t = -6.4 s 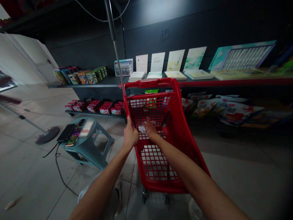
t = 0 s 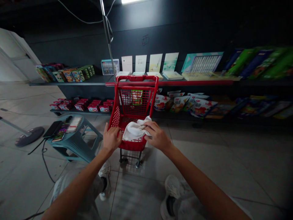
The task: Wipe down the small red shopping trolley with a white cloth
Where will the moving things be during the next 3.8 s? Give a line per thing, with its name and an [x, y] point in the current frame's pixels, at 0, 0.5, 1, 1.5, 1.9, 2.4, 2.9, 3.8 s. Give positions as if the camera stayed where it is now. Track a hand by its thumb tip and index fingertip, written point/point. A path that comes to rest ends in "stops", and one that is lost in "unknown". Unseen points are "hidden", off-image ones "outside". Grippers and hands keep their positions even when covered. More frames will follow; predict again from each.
small red shopping trolley: [134, 114] [133, 114] [133, 113] [134, 114] [133, 113] [135, 114] [138, 113] [141, 112]
white cloth: [136, 129] [133, 141] [140, 124] [146, 115] [144, 119] [135, 124] [144, 114] [131, 118]
left hand: [121, 132]/[122, 133] [128, 142]/[126, 143] [126, 138]/[125, 142] [144, 143]/[141, 143] [141, 140]/[135, 144] [126, 139]/[121, 145] [113, 130]/[115, 132] [127, 123]/[125, 129]
right hand: [146, 134]/[141, 131] [140, 146]/[137, 143] [147, 129]/[141, 124] [150, 121]/[147, 109] [146, 127]/[142, 121] [137, 132]/[133, 128] [145, 122]/[141, 118] [130, 125]/[129, 119]

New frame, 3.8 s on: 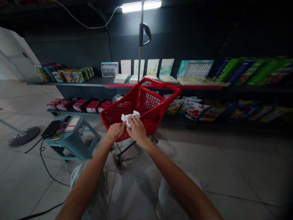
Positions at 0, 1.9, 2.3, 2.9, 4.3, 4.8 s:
white cloth: [130, 118] [128, 133] [147, 119] [159, 119] hidden hidden
right hand: [129, 125]/[128, 119] [120, 136]/[122, 131] [154, 117]/[156, 115] [158, 120]/[160, 116] unknown

